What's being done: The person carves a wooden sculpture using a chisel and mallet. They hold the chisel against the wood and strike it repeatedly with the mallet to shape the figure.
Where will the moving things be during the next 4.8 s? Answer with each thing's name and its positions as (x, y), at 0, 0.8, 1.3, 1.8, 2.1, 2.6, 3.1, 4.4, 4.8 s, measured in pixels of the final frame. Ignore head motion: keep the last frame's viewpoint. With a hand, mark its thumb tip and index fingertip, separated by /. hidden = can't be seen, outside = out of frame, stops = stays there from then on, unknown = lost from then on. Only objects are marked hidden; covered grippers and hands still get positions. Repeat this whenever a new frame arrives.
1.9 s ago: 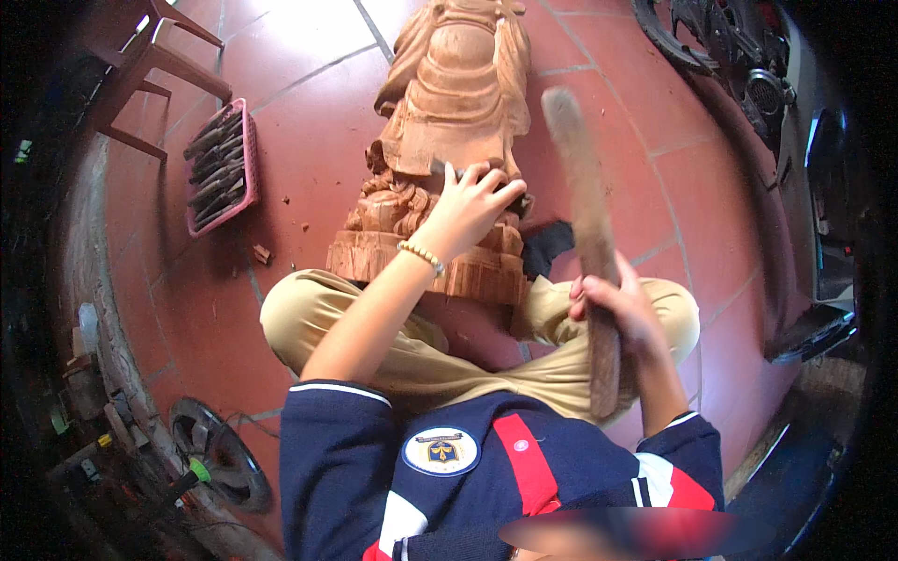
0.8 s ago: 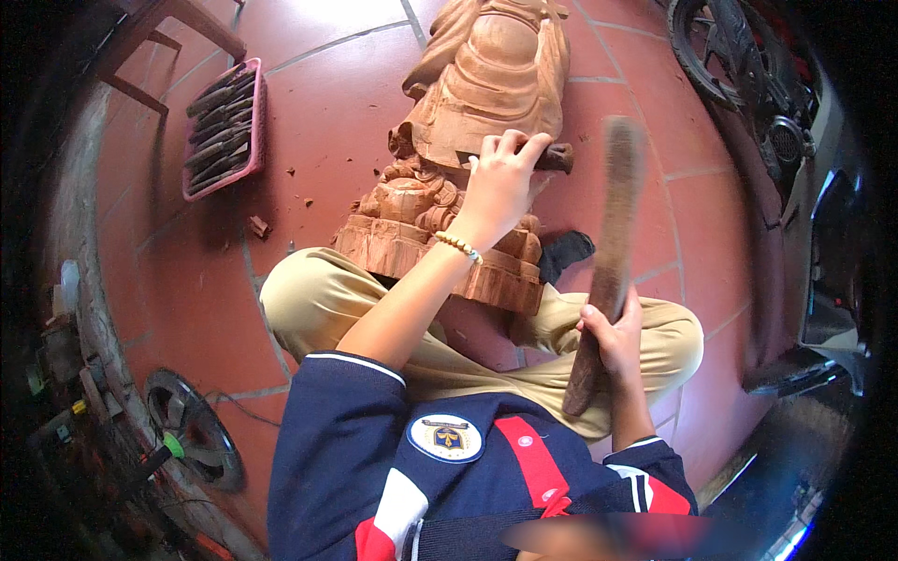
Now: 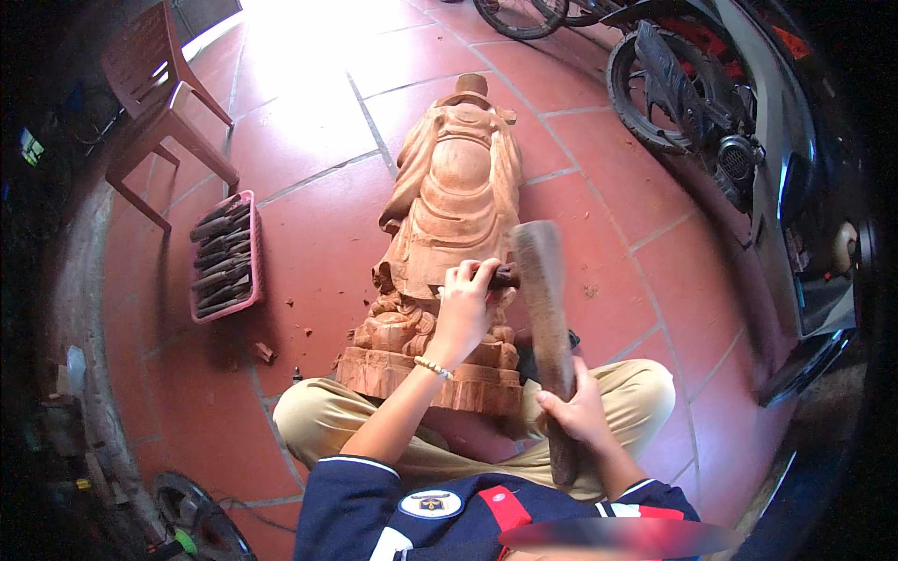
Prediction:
long wooden club mallet: (551, 351) (572, 353) (570, 356) (588, 352) (571, 363) (588, 359) (589, 360) (558, 359) (552, 364)
left hand: (495, 294)/(495, 262) (507, 294)/(500, 266) (502, 298)/(503, 271) (500, 301)/(501, 273) (500, 302)/(504, 274) (502, 304)/(506, 277) (502, 303)/(504, 278) (504, 305)/(517, 269) (497, 308)/(515, 277)
right hand: (537, 396)/(555, 360) (552, 394)/(567, 369) (550, 391)/(569, 362) (557, 389)/(575, 362) (558, 398)/(568, 377) (563, 388)/(573, 372) (555, 389)/(567, 365) (549, 393)/(554, 363) (549, 385)/(543, 374)

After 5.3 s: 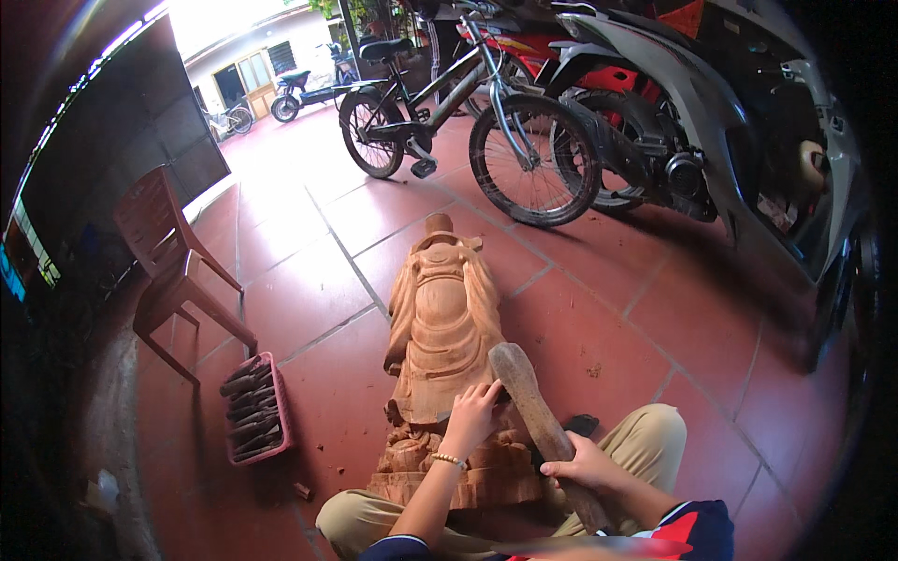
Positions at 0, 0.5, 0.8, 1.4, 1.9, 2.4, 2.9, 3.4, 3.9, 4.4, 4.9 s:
dark-handled flat chisel: (481, 403) (478, 401) (468, 404) (468, 403) (442, 384) (467, 389) (470, 401) (473, 403) (477, 406) stops
long wooden club mallet: (549, 436) (559, 426) (547, 443) (566, 428) (547, 450) (556, 434) (568, 444) (566, 447) (566, 456) (583, 450) (588, 444)
left hand: (501, 406)/(502, 377) (500, 402)/(495, 377) (493, 406)/(495, 378) (493, 404)/(487, 379) (462, 378)/(445, 360) (487, 389)/(478, 368) (503, 399)/(493, 376) (505, 402)/(499, 380) (509, 411)/(506, 387) (506, 415)/(506, 392) (503, 417)/(508, 397)
right hand: (541, 466)/(547, 444) (548, 453)/(554, 441) (540, 475)/(548, 451) (551, 457)/(559, 440) (538, 475)/(545, 449) (545, 465)/(555, 435) (558, 459)/(561, 444) (558, 467)/(560, 451) (562, 462)/(565, 453) (567, 448)/(572, 451) (569, 447)/(572, 443)

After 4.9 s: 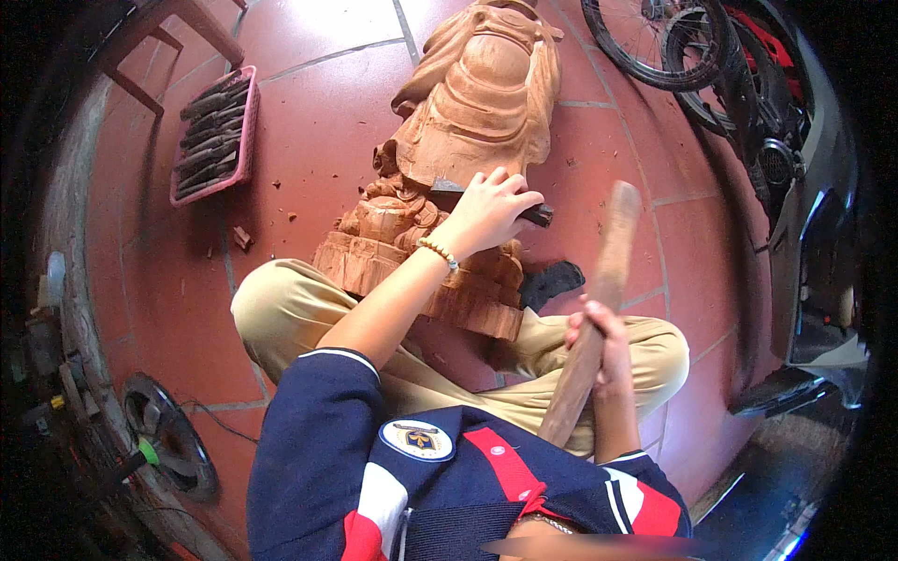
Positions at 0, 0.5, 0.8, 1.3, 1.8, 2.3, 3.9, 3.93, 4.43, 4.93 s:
dark-handled flat chisel: (492, 201) (490, 200) (489, 201) (488, 200) (488, 200) (479, 189) (490, 207) (489, 207) (483, 197) (480, 198)
long wooden club mallet: (599, 316) (573, 317) (595, 321) (588, 318) (588, 314) (592, 310) (578, 311) stops
left hand: (516, 224)/(534, 204) (515, 224)/(531, 202) (517, 227)/(531, 202) (516, 223)/(528, 202) (510, 218)/(528, 199) (510, 210)/(519, 188) (521, 234)/(534, 212) (519, 234)/(532, 214) (516, 221)/(530, 199) (508, 220)/(525, 199)
right hand: (582, 306)/(580, 301) (567, 315)/(560, 307) (591, 297)/(582, 298) (587, 295)/(575, 298) (581, 296)/(576, 296) (580, 298)/(579, 295) (566, 308)/(567, 307) (568, 306)/(569, 305) (572, 301)/(564, 297) (566, 298)/(562, 295)

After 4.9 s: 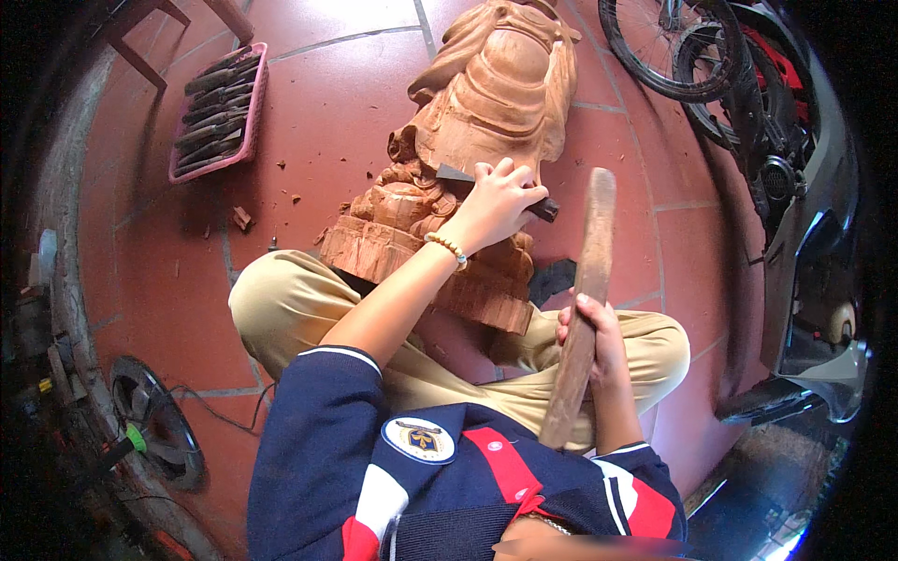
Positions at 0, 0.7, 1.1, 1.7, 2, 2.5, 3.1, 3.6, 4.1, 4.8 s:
dark-handled flat chisel: (498, 191) (488, 187) (481, 177) (483, 184) (482, 184) (474, 179) (482, 160) (485, 158) (481, 149) (474, 157)
long wooden club mallet: (586, 310) (567, 295) (555, 290) (562, 280) (562, 281) (554, 294) (574, 295) (591, 285) (568, 278) (582, 257)
left hand: (524, 214)/(542, 195) (510, 215)/(529, 191) (510, 204)/(527, 180) (506, 215)/(535, 185) (504, 220)/(528, 190) (495, 209)/(518, 182) (515, 180)/(524, 151) (528, 177)/(520, 150) (522, 163)/(519, 137) (512, 180)/(519, 149)
right hand: (580, 296)/(574, 292) (550, 307)/(554, 292) (538, 317)/(545, 294) (539, 321)/(554, 289) (538, 325)/(555, 292) (532, 330)/(547, 298) (553, 326)/(561, 303) (567, 302)/(574, 288) (552, 298)/(560, 279) (552, 277)/(571, 258)

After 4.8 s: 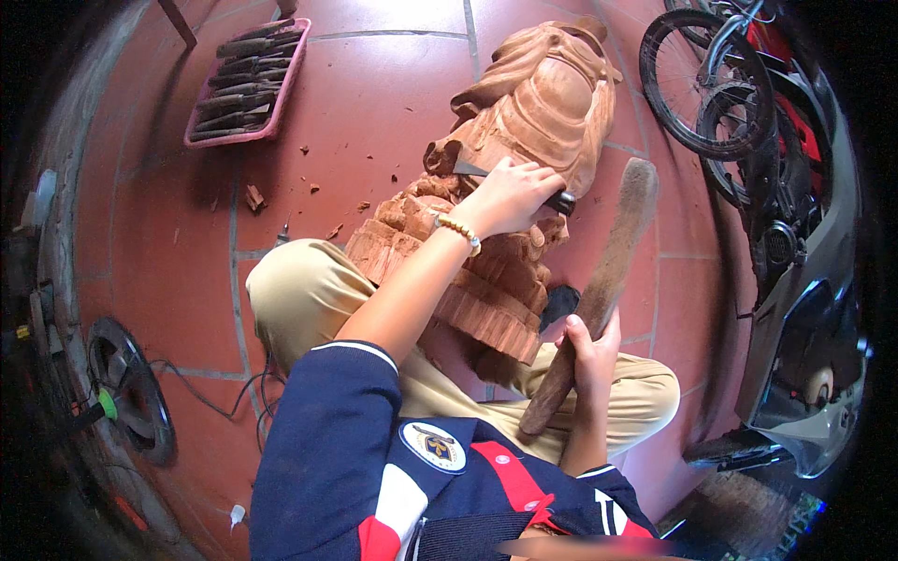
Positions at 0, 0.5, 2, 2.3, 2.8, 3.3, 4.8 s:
dark-handled flat chisel: (514, 185) (527, 191) (509, 187) (500, 187) (497, 176) (489, 176) (494, 210)
long wooden club mallet: (599, 300) (586, 302) (558, 313) (573, 312) (590, 306) (592, 286) (586, 278)
left hand: (545, 215)/(558, 186) (548, 220)/(571, 198) (525, 221)/(552, 196) (538, 205)/(545, 176) (537, 184)/(534, 152) (534, 184)/(529, 153) (531, 212)/(530, 193)
right hand: (570, 315)/(587, 299) (558, 321)/(574, 304) (535, 330)/(555, 307) (553, 340)/(559, 313) (558, 330)/(577, 306) (570, 285)/(577, 278) (553, 314)/(575, 284)

